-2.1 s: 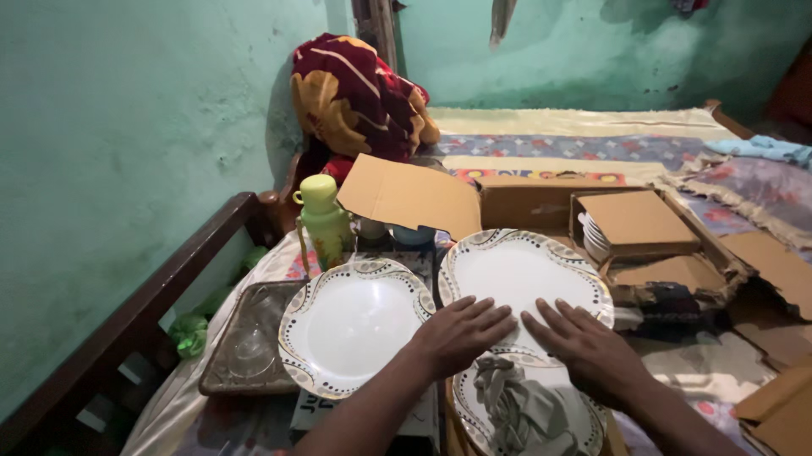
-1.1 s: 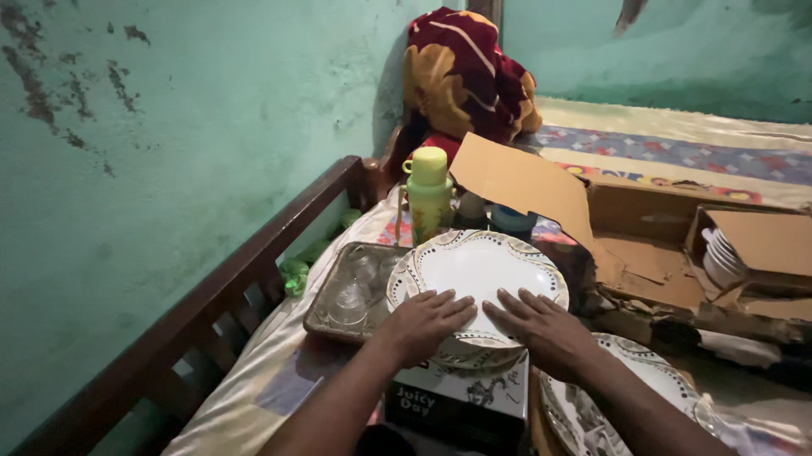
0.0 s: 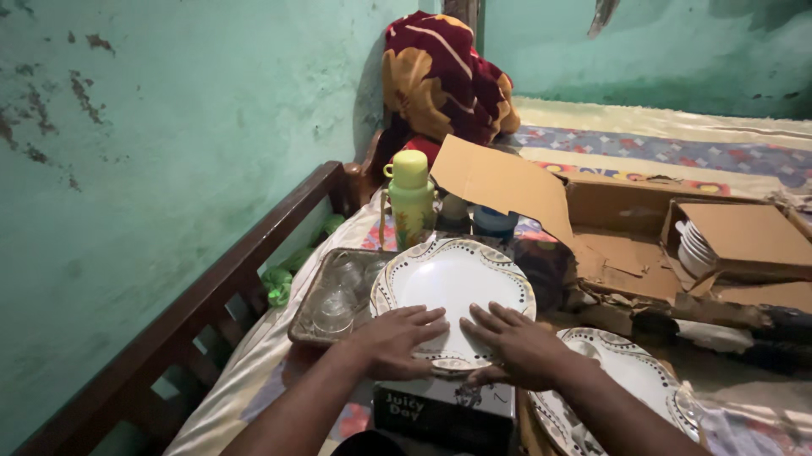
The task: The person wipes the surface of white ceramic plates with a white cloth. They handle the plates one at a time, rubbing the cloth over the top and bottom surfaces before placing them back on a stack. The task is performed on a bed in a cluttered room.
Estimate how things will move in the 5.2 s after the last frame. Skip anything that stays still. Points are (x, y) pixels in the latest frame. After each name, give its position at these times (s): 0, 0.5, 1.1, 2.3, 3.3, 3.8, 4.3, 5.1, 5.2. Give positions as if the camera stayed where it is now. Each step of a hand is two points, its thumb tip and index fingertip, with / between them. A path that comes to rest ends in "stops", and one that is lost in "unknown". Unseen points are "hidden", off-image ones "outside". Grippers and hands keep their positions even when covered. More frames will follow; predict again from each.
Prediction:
white plate with patterned rim: (615, 386) (615, 386) (615, 386) (615, 386) (615, 386) (615, 386) (615, 386) (639, 391) (640, 389)
white cloth: (584, 424) (584, 424) (584, 424) (584, 424) (584, 424) (617, 396) (612, 396) (641, 393) (657, 391)
left hand: (429, 370)/(446, 321) (446, 389)/(450, 310) (450, 386)/(454, 309) (626, 393)/(635, 327) (680, 441)/(671, 387) (670, 448)/(658, 377) (668, 447)/(655, 378) (683, 406)/(664, 360) (704, 412)/(682, 365)
right hand: (472, 385)/(465, 320) (468, 386)/(461, 319) (469, 384)/(465, 316) (650, 368)/(652, 324) (681, 431)/(682, 396) (692, 424)/(697, 391) (712, 410)/(717, 382) (734, 372)/(719, 392) (737, 369)/(715, 379)

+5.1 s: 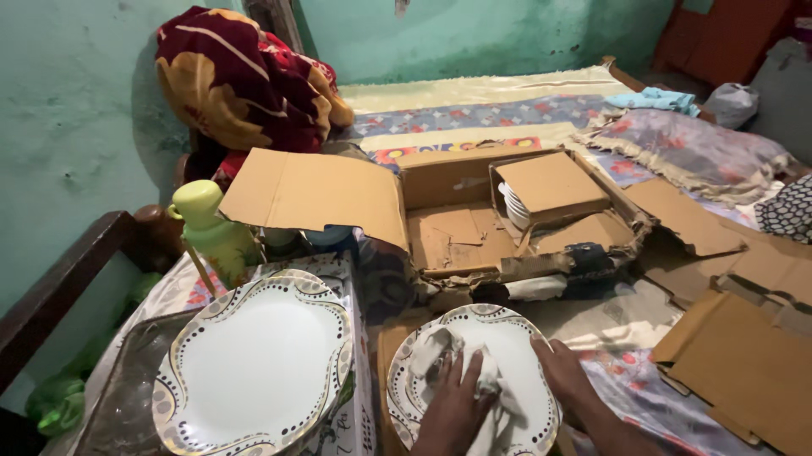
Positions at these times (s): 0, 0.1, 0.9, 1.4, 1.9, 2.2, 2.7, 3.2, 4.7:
white cloth: (472, 386) (484, 380) (488, 380) (494, 359) (449, 384) (440, 410) (486, 391) (507, 355) (510, 356)
left hand: (497, 398)/(476, 353) (513, 397)/(491, 352) (524, 424)/(510, 371) (519, 384)/(510, 341) (484, 407)/(456, 362) (470, 420)/(463, 390) (519, 426)/(518, 393) (533, 390)/(533, 347) (537, 413)/(544, 370)
right hand: (536, 339)/(531, 358) (537, 335)/(526, 347) (533, 372)/(523, 378) (540, 374)/(534, 384) (540, 375)/(542, 383) (537, 372)/(541, 378) (554, 361)/(548, 386) (555, 366)/(546, 394) (562, 365)/(545, 394)

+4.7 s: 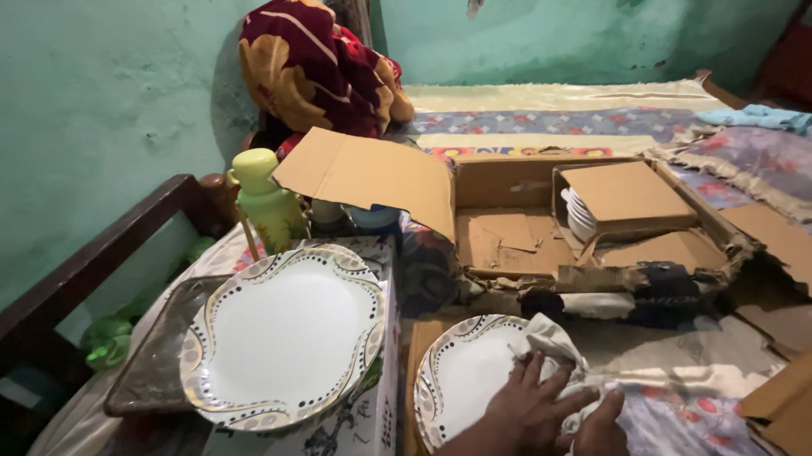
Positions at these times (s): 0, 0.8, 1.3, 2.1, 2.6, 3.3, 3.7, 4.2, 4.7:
white plate with patterned rim: (495, 389) (508, 391) (509, 405) (491, 441) (558, 399) (534, 347) (551, 368) (553, 355) (571, 358)
white cloth: (556, 365) (460, 381) (481, 435) (526, 361) (563, 313) (497, 296) (561, 287) (487, 316) (492, 356)
left hand: (582, 441)/(596, 391) (482, 401)/(455, 355) outside/(518, 447) (509, 347)/(546, 318) (564, 340)/(565, 280) (525, 307)/(517, 279) (573, 343)/(582, 283) (508, 314)/(489, 294) (522, 388)/(502, 343)
right hand: (618, 392)/(592, 425) (599, 392)/(594, 412) (600, 394)/(602, 424) (554, 378)/(547, 367) (575, 365)/(572, 342) (549, 371)/(545, 331) (572, 376)/(570, 336) (585, 386)/(589, 364) (636, 348)/(600, 331)

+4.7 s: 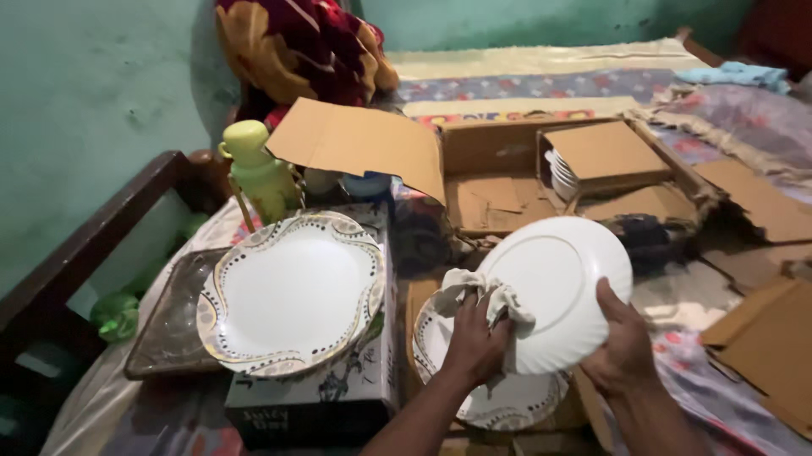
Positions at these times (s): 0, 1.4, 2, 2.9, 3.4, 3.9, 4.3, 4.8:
white plate with patterned rim: (551, 294) (565, 269) (571, 242) (571, 260) (552, 265) (555, 267) (559, 241) (546, 235)
white cloth: (482, 299) (532, 195) (506, 307) (549, 225) (506, 247) (536, 253) (513, 313) (547, 239)
left hand: (509, 324)/(491, 288) (556, 189)/(550, 176) (512, 304)/(507, 280) (555, 223)/(548, 202) (525, 237)/(488, 211) (540, 245)/(538, 215) (534, 329)/(515, 279) (573, 308)/(578, 239)
right hand: (605, 280)/(576, 270) (613, 253)/(570, 256) (652, 232)/(598, 221) (655, 257)/(590, 263) (590, 349)/(637, 266) (585, 325)/(639, 250) (602, 312)/(643, 233) (659, 242)/(575, 268)

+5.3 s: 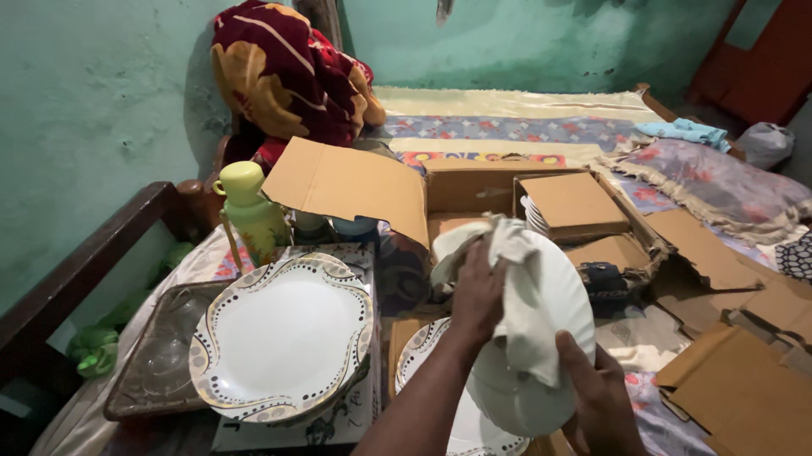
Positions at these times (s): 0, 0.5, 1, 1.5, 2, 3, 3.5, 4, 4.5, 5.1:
white plate with patterned rim: (533, 332) (518, 297) (492, 280) (521, 320) (505, 315) (326, 316) (284, 327) (277, 332) (281, 329) (278, 337)
white cloth: (510, 279) (491, 353) (509, 384) (471, 393) stops
left hand: (504, 273)/(507, 250) (482, 335)/(478, 320) (499, 359)/(494, 354) (450, 347)/(428, 289) (456, 356)/(481, 329) (271, 394)/(296, 350) (230, 401)/(255, 358) (232, 430)/(248, 363) (228, 426)/(251, 358) (239, 441)/(258, 368)
right hand: (562, 341)/(543, 338) (551, 311)/(532, 312) (502, 316)/(497, 311) (503, 370)/(487, 338) (511, 379)/(488, 350) (345, 385)/(312, 347) (302, 395)/(270, 359) (263, 431)/(265, 359) (266, 427)/(269, 358) (283, 437)/(263, 368)

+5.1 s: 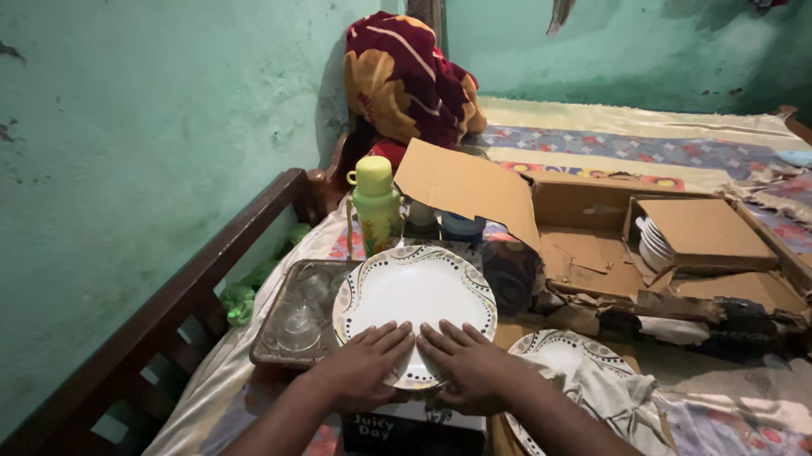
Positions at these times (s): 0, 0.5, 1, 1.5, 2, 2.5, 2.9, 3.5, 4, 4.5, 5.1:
white cloth: (599, 393) (599, 393) (599, 393) (599, 393) (599, 393) (598, 383) (605, 382) (599, 373) (599, 378) (617, 382) (627, 383)
left hand: (393, 394)/(409, 334) (430, 374)/(427, 321) (562, 358)/(566, 297) (650, 412)/(646, 344) (616, 436)/(611, 393) (603, 445)/(594, 396) (594, 426)/(597, 395) (595, 399)/(591, 380) (588, 406)/(592, 388) (629, 411)/(620, 383) (658, 417)/(659, 394)
right hand: (439, 397)/(420, 334) (440, 391)/(442, 322) (584, 365)/(585, 303) (663, 413)/(665, 352) (620, 454)/(620, 401) (607, 441)/(596, 402) (605, 434)/(597, 400) (633, 409)/(652, 401) (643, 411)/(659, 413) (666, 402)/(660, 399) (671, 404)/(666, 409)

